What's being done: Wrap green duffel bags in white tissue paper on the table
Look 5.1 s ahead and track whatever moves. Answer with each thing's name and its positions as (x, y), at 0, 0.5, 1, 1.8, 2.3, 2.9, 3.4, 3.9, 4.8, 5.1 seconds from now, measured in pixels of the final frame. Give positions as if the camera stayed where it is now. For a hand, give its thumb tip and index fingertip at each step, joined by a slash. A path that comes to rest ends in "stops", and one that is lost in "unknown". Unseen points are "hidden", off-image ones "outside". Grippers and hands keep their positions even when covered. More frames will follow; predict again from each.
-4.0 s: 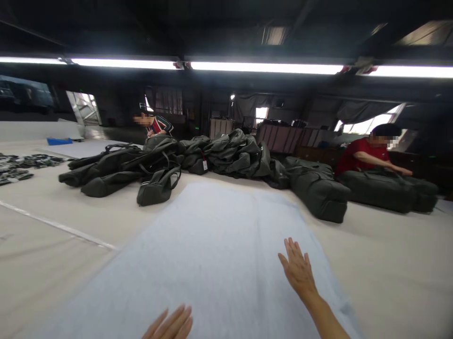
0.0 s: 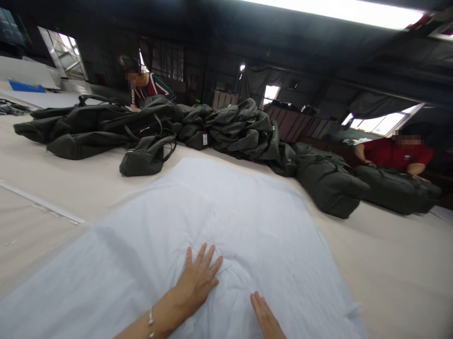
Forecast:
white tissue paper sheet: (202, 264) (199, 265) (195, 266) (189, 267) stops
piece of clear tape: hidden hidden hidden hidden hidden outside outside (288, 268) (240, 222) (237, 220)
left hand: (211, 279)/(223, 259) (208, 286)/(220, 264) (204, 287)/(219, 264) (207, 272)/(217, 261) (207, 271)/(218, 260) (206, 273)/(218, 260) (209, 274)/(218, 261) (216, 289)/(220, 265) (217, 296)/(223, 265) (213, 298)/(221, 266)

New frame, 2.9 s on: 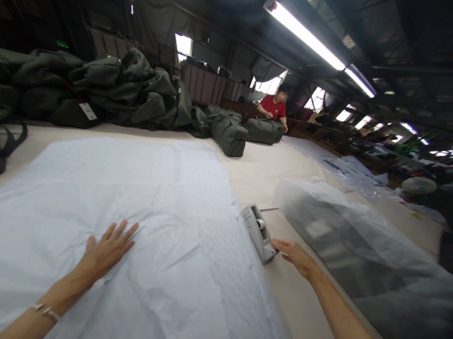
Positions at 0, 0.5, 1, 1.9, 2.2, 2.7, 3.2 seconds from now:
piece of clear tape: (275, 245) (272, 259) (183, 199) (150, 187) (147, 187) (145, 187) (148, 176)
left hand: (124, 239)/(136, 225) (125, 238)/(136, 225) (138, 244)/(139, 227) (144, 248)/(144, 226) (141, 251)/(143, 228) (146, 245)/(141, 229) (145, 247)/(142, 228)
right hand: (274, 241)/(270, 242) (270, 255)/(271, 260) (175, 194)/(178, 198) (150, 187)/(155, 190) (146, 187)/(153, 191) (144, 190)/(152, 190) (145, 178)/(158, 170)

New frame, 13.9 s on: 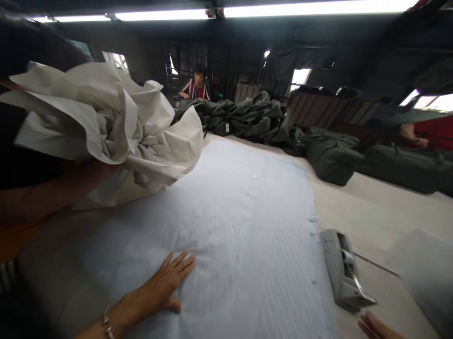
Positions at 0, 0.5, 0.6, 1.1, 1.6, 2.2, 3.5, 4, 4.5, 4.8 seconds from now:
piece of clear tape: hidden (238, 221) (231, 214) (236, 218) (243, 185) stops
piece of clear tape: hidden hidden hidden hidden hidden hidden (354, 286) (295, 263) (249, 246) (225, 237)
left hand: (176, 314)/(197, 266) (176, 319)/(199, 268) (177, 317)/(199, 269) (182, 291)/(200, 271) (190, 291)/(202, 250) (217, 236)/(220, 211) (193, 286)/(205, 252) (191, 295)/(205, 253) (187, 301)/(208, 258) (191, 303)/(210, 258)

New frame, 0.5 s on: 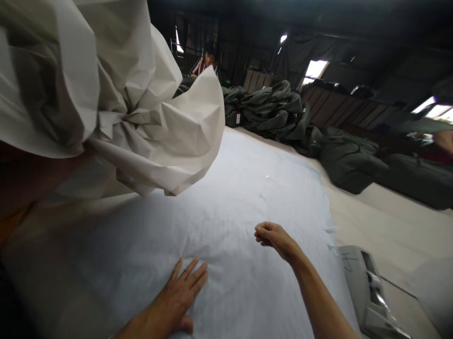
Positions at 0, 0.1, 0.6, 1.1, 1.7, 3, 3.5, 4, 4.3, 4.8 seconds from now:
piece of clear tape: (256, 228) (245, 217) (247, 220) (258, 185) stops
piece of clear tape: hidden hidden hidden hidden hidden (377, 308) (313, 277) (263, 253) (237, 241) (260, 213)
left hand: (186, 333)/(210, 275) (186, 329)/(209, 275) (189, 296)/(210, 276) (199, 300)/(213, 255) (230, 241)/(233, 213) (204, 296)/(216, 257) (202, 307)/(217, 259) (198, 313)/(221, 265) (201, 313)/(222, 265) (197, 320)/(222, 266)
right hand: (256, 228)/(258, 235) (244, 216)/(247, 222) (247, 216)/(258, 215) (232, 214)/(238, 202) (252, 206)/(259, 192) (401, 319)/(390, 317) unknown

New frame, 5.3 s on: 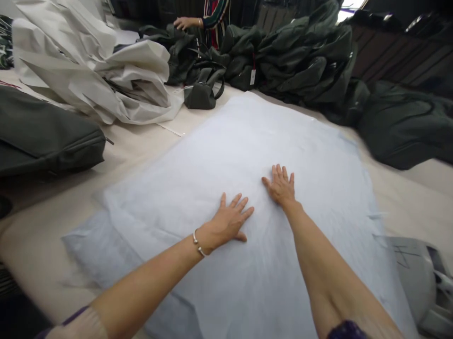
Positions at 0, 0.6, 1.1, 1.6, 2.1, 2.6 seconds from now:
white tissue paper sheet: (234, 193) (230, 203) (230, 212) stops
piece of clear tape: hidden hidden hidden outside (392, 335) outside
left hand: (248, 242)/(254, 209) (205, 305)/(223, 260) (201, 312)/(216, 278) (202, 320)/(208, 304) outside outside/(212, 329)
right hand: (265, 175)/(275, 165) (234, 296)/(234, 262) (229, 333)/(232, 292) outside unknown

